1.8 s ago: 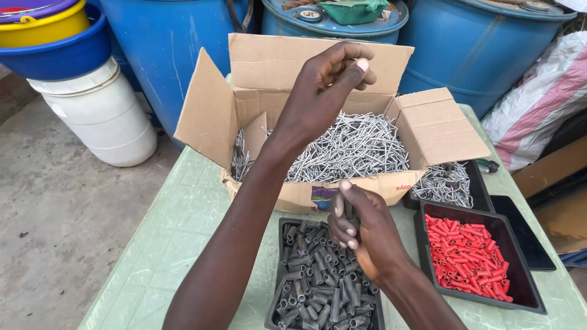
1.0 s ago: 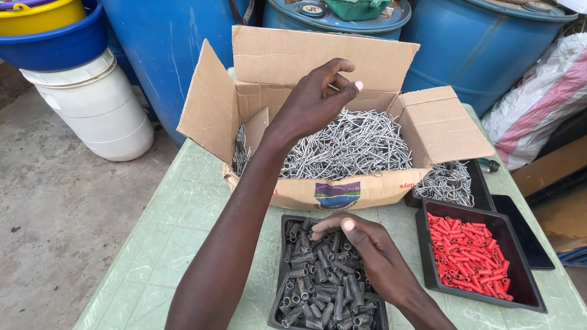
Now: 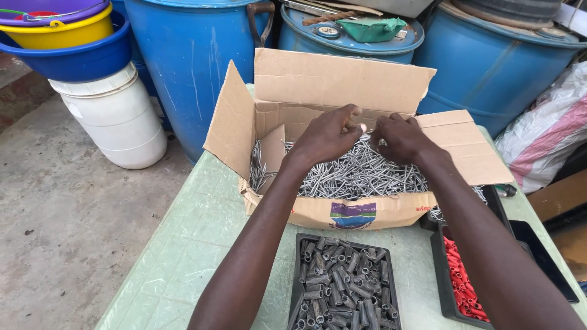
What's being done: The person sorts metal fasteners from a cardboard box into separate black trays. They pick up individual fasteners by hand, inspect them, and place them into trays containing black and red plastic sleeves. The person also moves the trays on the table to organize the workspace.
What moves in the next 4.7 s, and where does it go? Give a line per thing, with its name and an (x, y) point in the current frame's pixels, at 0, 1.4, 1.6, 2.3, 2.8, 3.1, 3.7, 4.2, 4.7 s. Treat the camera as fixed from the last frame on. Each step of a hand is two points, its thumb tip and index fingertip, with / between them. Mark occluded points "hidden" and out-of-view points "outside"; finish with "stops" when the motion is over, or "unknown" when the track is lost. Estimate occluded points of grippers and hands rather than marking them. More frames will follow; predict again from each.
bent metal wire fastener: hidden (371, 130) (367, 114) (369, 125) hidden hidden hidden hidden hidden
left hand: (358, 130)/(359, 112) (369, 121)/(377, 126) (377, 125)/(378, 119) (370, 111)/(370, 119) (338, 121)/(344, 117) stops
right hand: (379, 150)/(376, 149) (371, 138)/(364, 138) (379, 130)/(382, 120) (374, 141)/(372, 156) (390, 159)/(389, 159) (361, 138)/(346, 138) (346, 141)/(346, 137) (357, 123)/(352, 125) (360, 146)/(355, 144)

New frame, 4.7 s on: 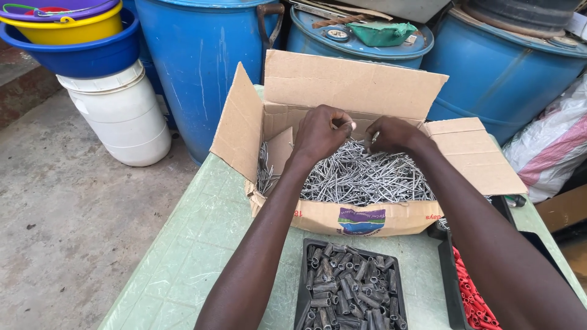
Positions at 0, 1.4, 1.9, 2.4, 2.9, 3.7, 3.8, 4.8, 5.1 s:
handful of black plastic sleeves: hidden hidden hidden hidden (328, 134) (294, 111) (295, 111) (295, 107) (299, 115)
left hand: (350, 128)/(356, 126) (339, 115)/(339, 120) (342, 118)/(343, 123) (347, 119)/(356, 122) (318, 107)/(335, 114) (290, 93)/(301, 98) (290, 91)/(301, 97) (292, 89)/(303, 93) (292, 98)/(306, 99)
right hand: (369, 151)/(363, 149) (353, 157)/(343, 152) (340, 172)/(335, 161) (369, 133)/(366, 121) (323, 114)/(331, 102) (311, 158)/(305, 157) (313, 158)/(307, 156) (335, 146)/(333, 142) (339, 123)/(338, 123)

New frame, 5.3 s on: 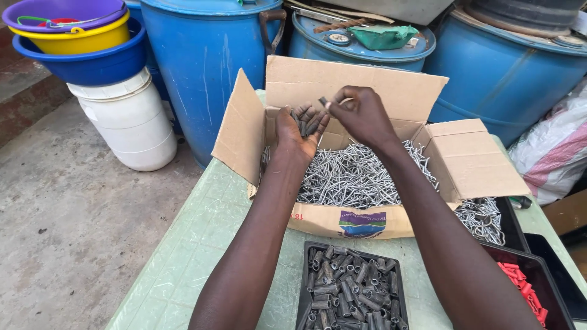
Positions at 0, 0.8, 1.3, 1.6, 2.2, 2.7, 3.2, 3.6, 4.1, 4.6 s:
handful of black plastic sleeves: (306, 123) (302, 120) (298, 116) (298, 115) (298, 115) (297, 114) (299, 114) (299, 115) (297, 113) (279, 98)
tangled clump of metal wire fasteners: hidden (316, 179) (316, 179) (316, 179) (311, 184) (309, 185) (310, 186) (310, 186) (314, 180) (336, 150)
left hand: (290, 106)/(309, 105) (287, 107)/(303, 105) (287, 101)/(300, 103) (287, 100)/(301, 102) (289, 100)/(301, 101) (289, 99)/(301, 101) (290, 99)/(302, 102) (290, 100)/(301, 102) (288, 98)/(300, 100) (267, 81)/(279, 82)
right hand: (328, 110)/(328, 109) (328, 159)/(321, 144) (304, 207)/(298, 163) (311, 210)/(299, 168) (304, 210)/(297, 173) (306, 208)/(301, 180) (311, 209)/(306, 185) (308, 204)/(318, 184) (313, 203)/(316, 175) (352, 163)/(351, 132)

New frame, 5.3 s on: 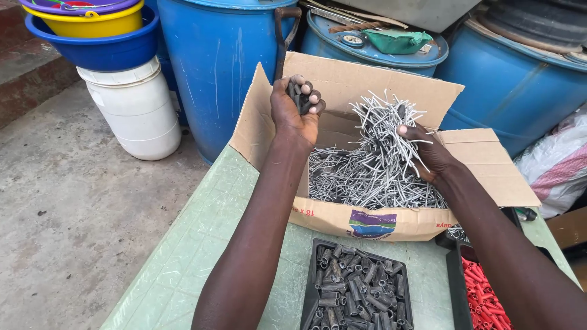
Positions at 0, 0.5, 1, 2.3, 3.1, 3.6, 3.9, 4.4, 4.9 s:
handful of black plastic sleeves: (299, 97) (286, 93) (271, 77) (275, 83) (274, 86) (270, 84) stops
tangled clump of metal wire fasteners: (389, 133) (375, 116) (338, 123) (317, 155) stops
left hand: (290, 80)/(301, 81) (280, 73)/(290, 78) (265, 51)/(277, 58) (269, 57)/(281, 65) (271, 61)/(282, 68) (264, 59)/(276, 67) stops
right hand: (396, 128)/(399, 129) (383, 104)/(366, 102) (343, 102)/(325, 108) (305, 169)/(301, 148) (324, 153)/(322, 143) (282, 146)/(277, 145) (283, 163)/(280, 165) (307, 117)/(315, 131) (281, 187)/(282, 181)

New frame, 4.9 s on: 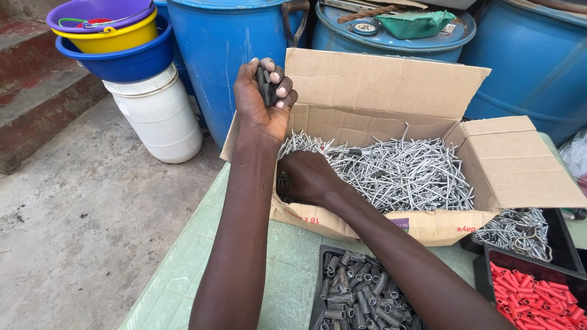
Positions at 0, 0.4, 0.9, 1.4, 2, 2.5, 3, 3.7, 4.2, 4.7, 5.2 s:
handful of black plastic sleeves: (267, 86) (266, 86) (268, 87) (289, 96) hidden hidden hidden hidden hidden hidden hidden
left hand: (258, 62)/(270, 68) (258, 63)/(269, 68) (261, 62)/(273, 69) (296, 66)/(302, 88) (316, 128)/(324, 137) (312, 131)/(322, 142) (303, 121)/(310, 127) (308, 107)/(316, 116) (307, 106)/(316, 115) (303, 101)/(312, 109) (298, 90)/(308, 102)
right hand: (289, 190)/(289, 184) (287, 195)/(293, 191) (277, 196)/(285, 183) (321, 143)/(319, 133) (341, 124)/(343, 124) (332, 122)/(322, 127) (316, 135)/(315, 141) (293, 168)/(287, 169) (289, 175)/(287, 176) (292, 153)/(283, 145) (343, 104)/(349, 126)

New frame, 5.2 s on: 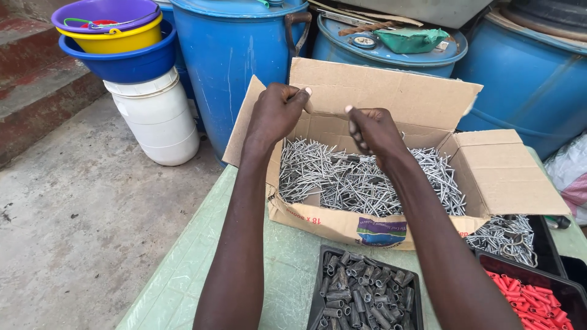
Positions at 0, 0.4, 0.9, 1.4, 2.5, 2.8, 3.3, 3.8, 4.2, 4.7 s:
handful of black plastic sleeves: hidden hidden hidden hidden (341, 167) (341, 163) (401, 196) (427, 232) (447, 261) (439, 294)
bunch of black plastic sleeves: hidden hidden hidden hidden (435, 154) (440, 176) (404, 206) (428, 237) (447, 261) (439, 294)
left hand: (304, 96)/(313, 109) (313, 97)/(321, 112) (369, 113)/(366, 136) (375, 121)/(379, 139) (345, 137)/(362, 150) (335, 142)/(359, 146) (402, 151)/(426, 145) (518, 212)/(499, 174) (498, 277)/(499, 219) (398, 311)/(415, 284)
right hand: (346, 112)/(351, 133) (355, 157)/(351, 154) (386, 136)/(383, 132) (381, 149)/(375, 157) (412, 150)/(405, 142) (450, 150)/(431, 150) (409, 173)/(393, 181) (442, 190)/(419, 189) (476, 228)/(445, 227) (484, 271)/(441, 264)

